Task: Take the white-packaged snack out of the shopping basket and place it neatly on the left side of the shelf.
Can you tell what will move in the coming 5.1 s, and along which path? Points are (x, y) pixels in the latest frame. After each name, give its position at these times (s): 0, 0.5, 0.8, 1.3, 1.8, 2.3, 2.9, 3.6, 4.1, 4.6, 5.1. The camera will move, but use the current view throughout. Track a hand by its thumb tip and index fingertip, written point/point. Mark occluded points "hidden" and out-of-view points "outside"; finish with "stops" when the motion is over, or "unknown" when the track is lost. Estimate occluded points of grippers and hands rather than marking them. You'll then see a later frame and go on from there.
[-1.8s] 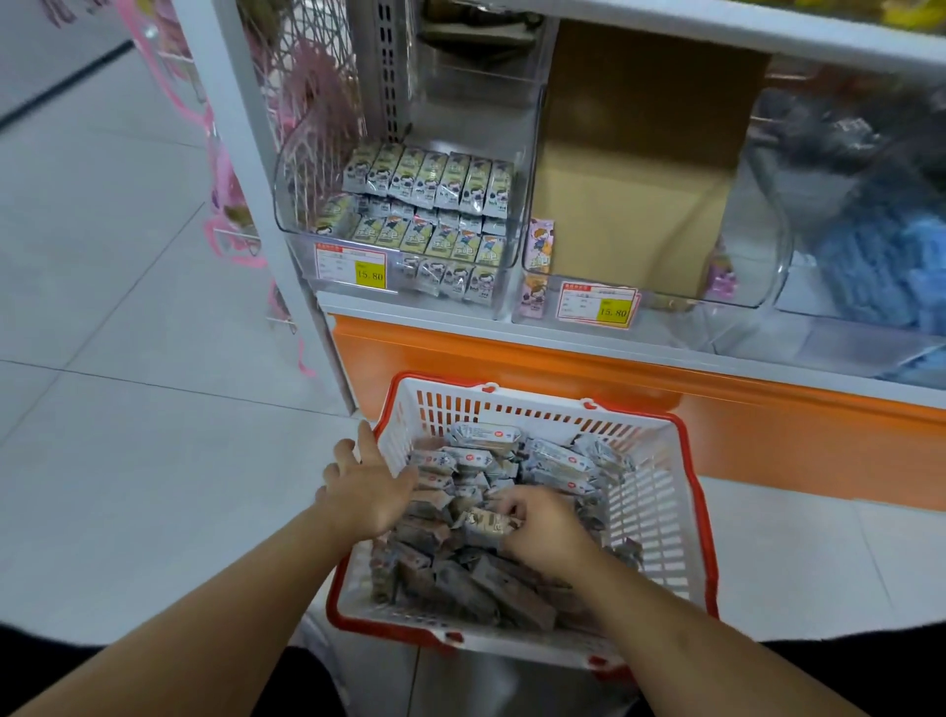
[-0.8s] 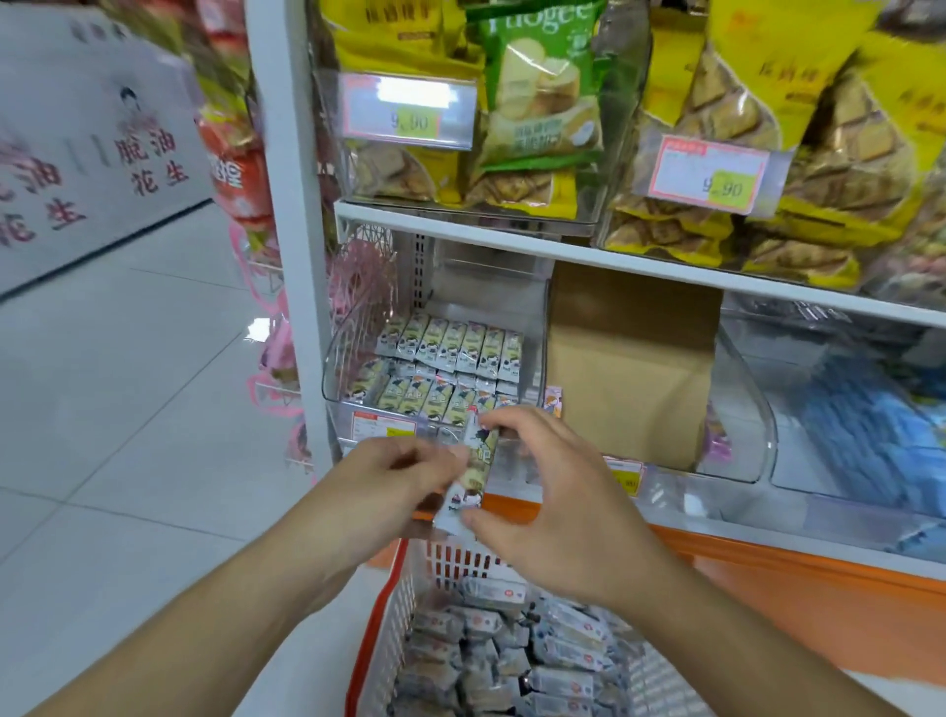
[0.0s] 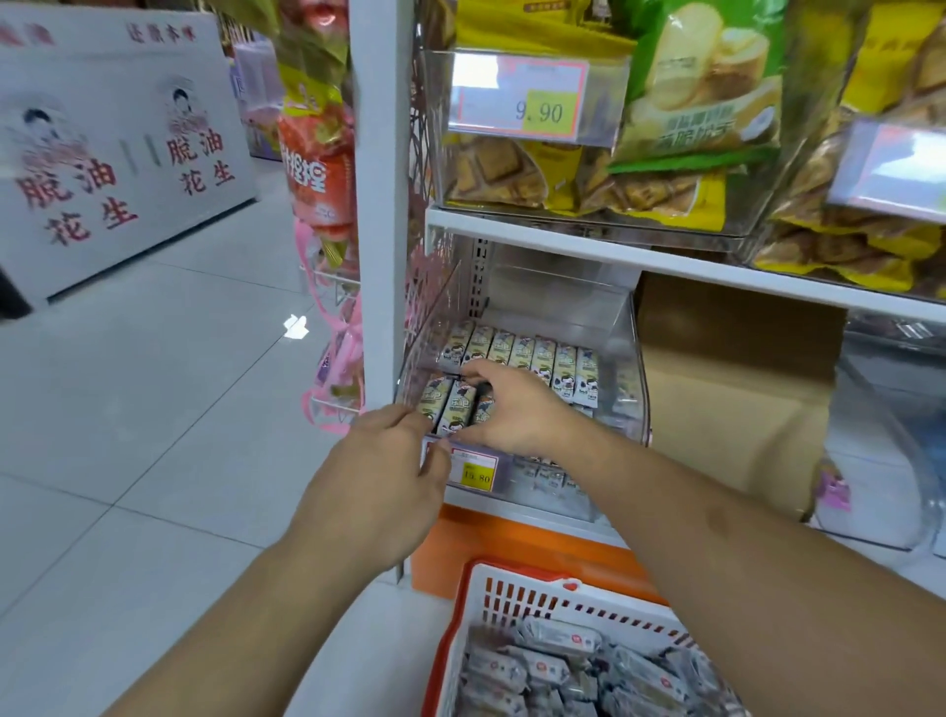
white wrapped snack bar: hidden hidden hidden outside (681, 693) (618, 616) (586, 610) (483, 409) stops
left hand: (440, 432)/(436, 422) (513, 540)/(504, 542) (505, 683)/(446, 616) (511, 711)/(442, 628) (650, 665)/(650, 697) (638, 581)/(588, 544) (612, 550)/(568, 531) (464, 477)/(431, 395) (488, 502)/(466, 431) (512, 711)/(455, 618) (504, 682)/(452, 623)
right hand: (448, 442)/(461, 370) (579, 537)/(571, 519) outside outside (707, 693)/(679, 649) (673, 711)/(672, 655) (567, 697)/(589, 509) (462, 439)/(485, 355) (507, 424)/(510, 361) outside outside

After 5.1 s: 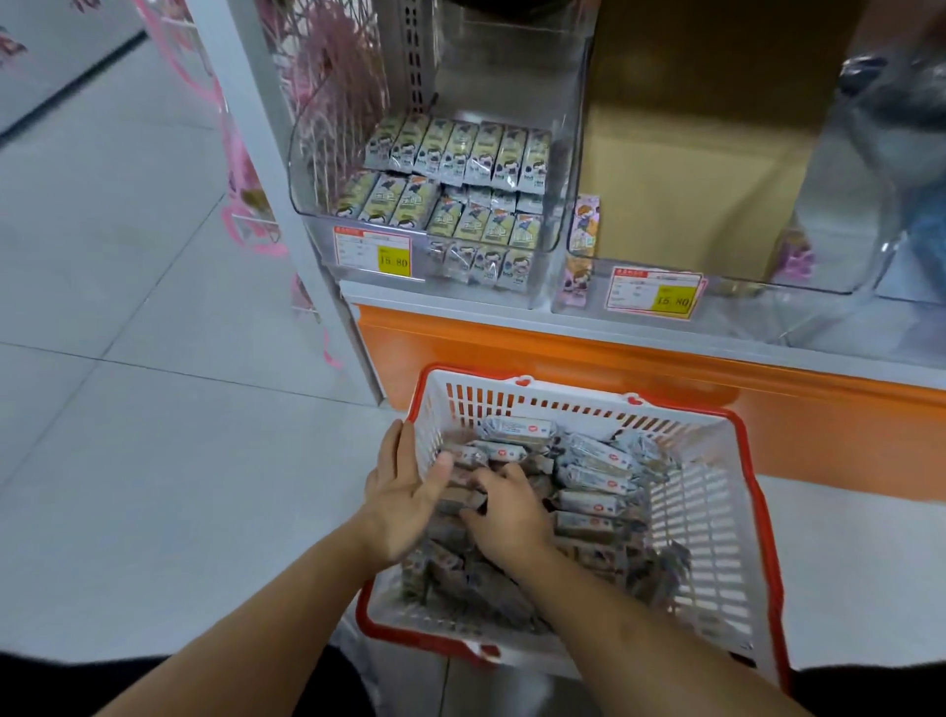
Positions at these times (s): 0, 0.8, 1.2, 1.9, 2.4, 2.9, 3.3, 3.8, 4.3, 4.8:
white wrapped snack bar: hidden (544, 397) (508, 322) (442, 211) stops
white wrapped snack bar: hidden hidden hidden hidden hidden hidden (513, 558) (532, 386) (532, 305) (520, 289)
left hand: (448, 452)/(407, 416) (554, 392)/(528, 410) (513, 296)/(509, 321) (370, 246)/(366, 205) (390, 270)/(405, 248) (458, 454)/(407, 406) (464, 451)/(412, 403) (517, 363)/(520, 381) (521, 273)/(514, 244) (561, 341)/(536, 192)
right hand: (460, 505)/(470, 487) (569, 309)/(582, 289) (487, 369)/(501, 228) (416, 241)/(438, 166) (447, 206)/(430, 173) (525, 537)/(516, 530) (521, 566)/(519, 562) (574, 380)/(568, 347) (560, 304)/(568, 285) (514, 274)/(529, 293)

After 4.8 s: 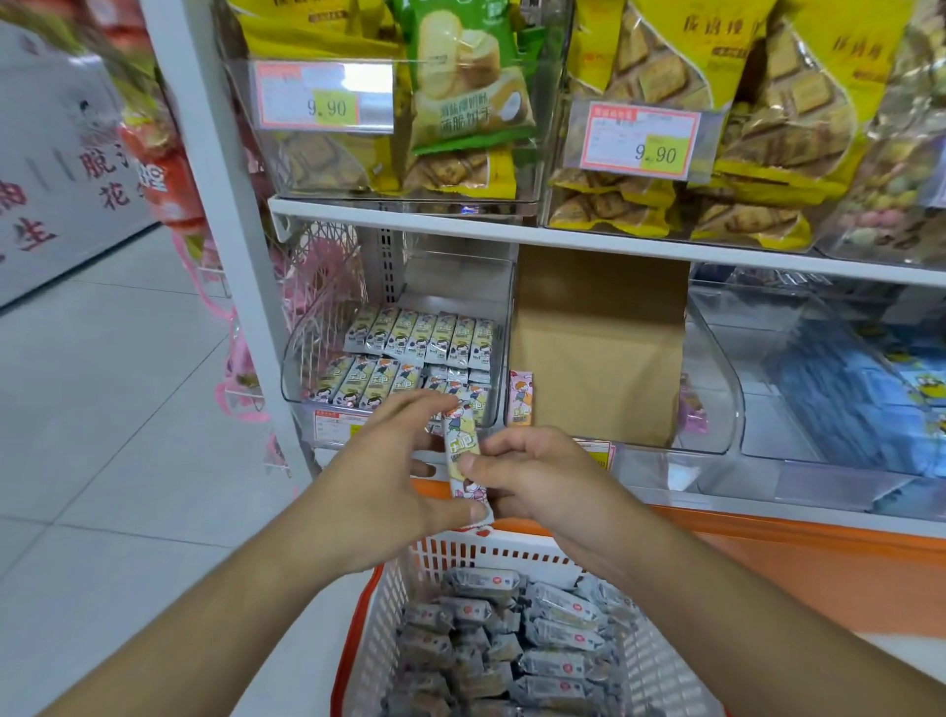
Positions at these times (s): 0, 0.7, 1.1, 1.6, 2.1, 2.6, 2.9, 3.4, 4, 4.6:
white wrapped snack bar: (466, 461) (433, 384) stops
white wrapped snack bar: hidden hidden hidden hidden (480, 590) (475, 592) (477, 611) (487, 580) (495, 490) (456, 446)
left hand: (492, 515)/(469, 396) (440, 412)/(442, 343) (431, 418)/(443, 357) (422, 441)/(445, 420) (409, 627)/(361, 575) (420, 621)/(364, 575) (420, 621)/(365, 575) (484, 577)/(484, 560) (521, 554)/(502, 402) (473, 504)/(474, 372)
right hand: (455, 458)/(470, 469) (522, 427)/(497, 344) (519, 426)/(496, 345) (523, 455)/(501, 387) (532, 637)/(524, 578) (479, 615)/(489, 582) (489, 638)/(493, 610) (501, 590)/(480, 533) (496, 459)/(500, 478) (488, 397)/(484, 392)

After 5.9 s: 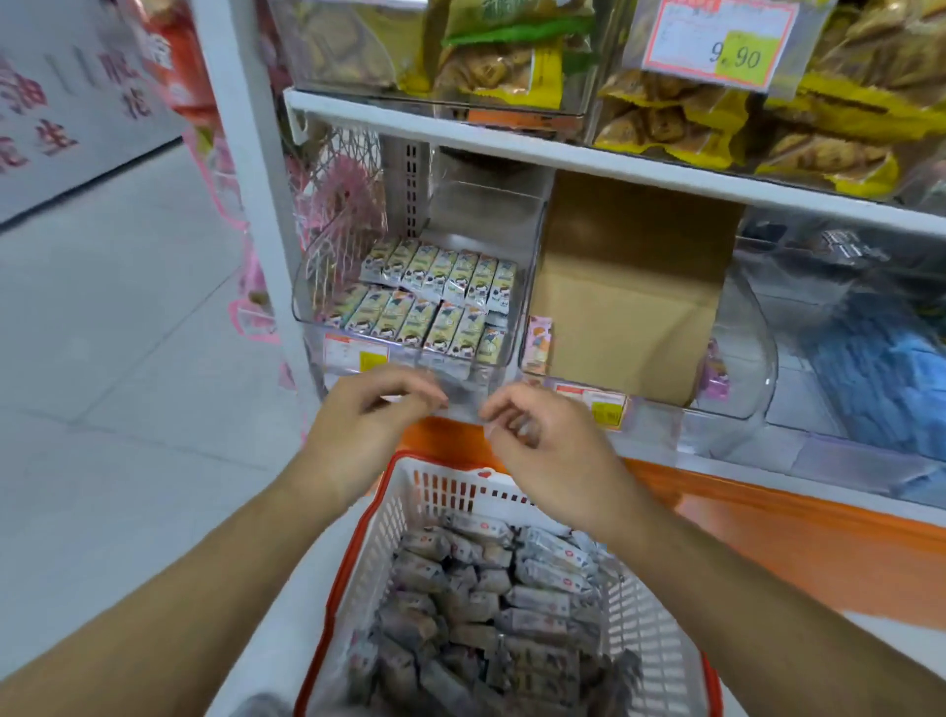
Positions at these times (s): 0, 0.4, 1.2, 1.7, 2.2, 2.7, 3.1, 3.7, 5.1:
white wrapped snack bar: hidden (442, 544) (453, 513) (507, 403) (481, 406) (486, 298) (496, 333) (487, 341) (487, 341)
left hand: (436, 402)/(447, 405) (389, 532)/(356, 504) (435, 458)/(435, 465) (522, 469)/(500, 412) (485, 468)/(517, 337) (490, 337)/(496, 244) (492, 367)/(503, 305) (465, 315)/(468, 286) (384, 509)/(350, 516)
right hand: (492, 426)/(483, 425) (425, 549)/(437, 529) (487, 519)/(470, 492) (537, 375)/(535, 352) (496, 366)/(481, 352) (564, 360)/(529, 280) (554, 371)/(527, 279) (561, 369)/(543, 288) (485, 548)/(468, 519)

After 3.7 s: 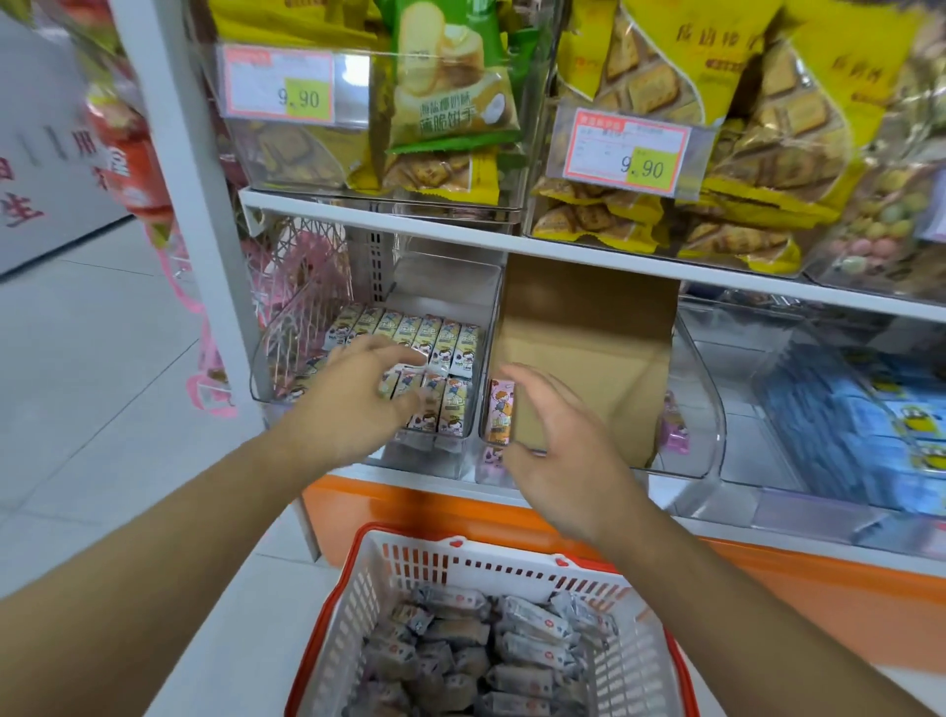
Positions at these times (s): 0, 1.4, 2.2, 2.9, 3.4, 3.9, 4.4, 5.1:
white wrapped snack bar: hidden (431, 622) (416, 507) (343, 316) stops
white wrapped snack bar: hidden hidden hidden hidden hidden hidden outside (452, 577)
left hand: (423, 389)/(426, 359) (348, 594)/(313, 601) (430, 517)/(414, 504) (288, 392)/(297, 367) (292, 401)/(300, 364) (345, 567)/(337, 532) (360, 633)/(330, 583) (464, 606)/(444, 585)
right hand: (518, 442)/(496, 363) (454, 631)/(436, 601) (388, 567)/(414, 441) (328, 327)/(353, 289) (336, 307)/(349, 286) (396, 560)/(393, 537) outside (470, 524)/(487, 551)

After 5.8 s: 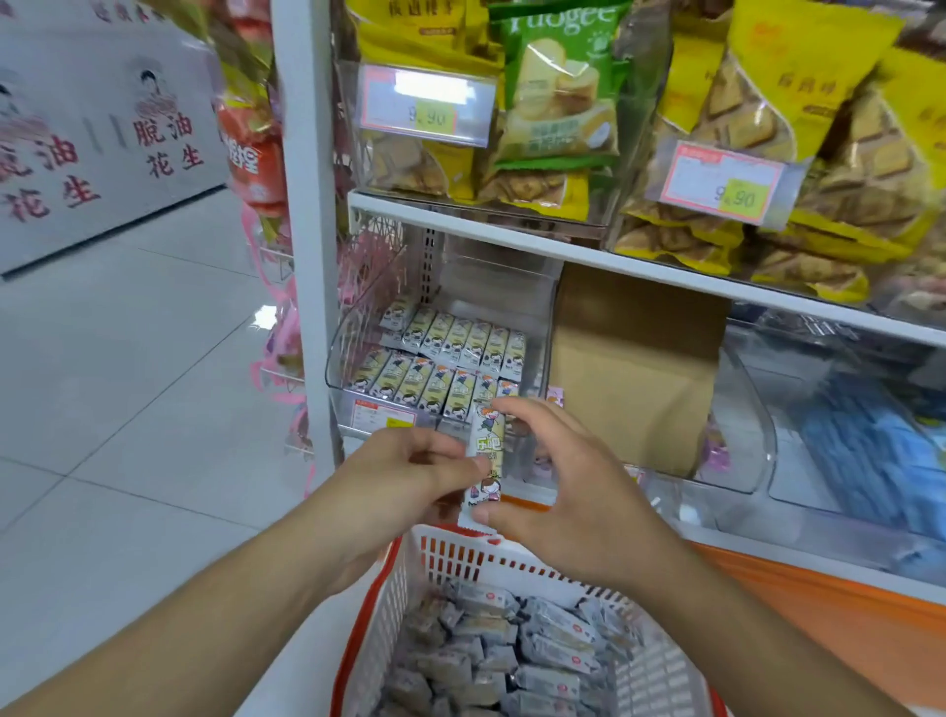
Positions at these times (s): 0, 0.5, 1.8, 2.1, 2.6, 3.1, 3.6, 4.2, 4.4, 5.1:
white wrapped snack bar: (485, 461) (423, 320) stops
white wrapped snack bar: hidden hidden hidden outside (461, 679) (510, 550) (517, 511) (512, 519) (513, 494) (486, 475)
left hand: (491, 457)/(475, 458) (370, 381)/(386, 371) (422, 645)/(382, 588) (429, 640)/(385, 587) (467, 602)/(446, 609) (516, 587)/(516, 583) (517, 498)/(497, 518) (496, 492)/(497, 493) (499, 508)/(496, 496) (455, 428)/(453, 429)
right hand: (470, 508)/(491, 398) (403, 330)/(438, 297) outside/(456, 644) outside (459, 706)/(464, 662) (534, 560)/(534, 467) (487, 549)/(504, 455) (521, 522)/(515, 491) (532, 502)/(541, 486) (464, 518)/(494, 404)

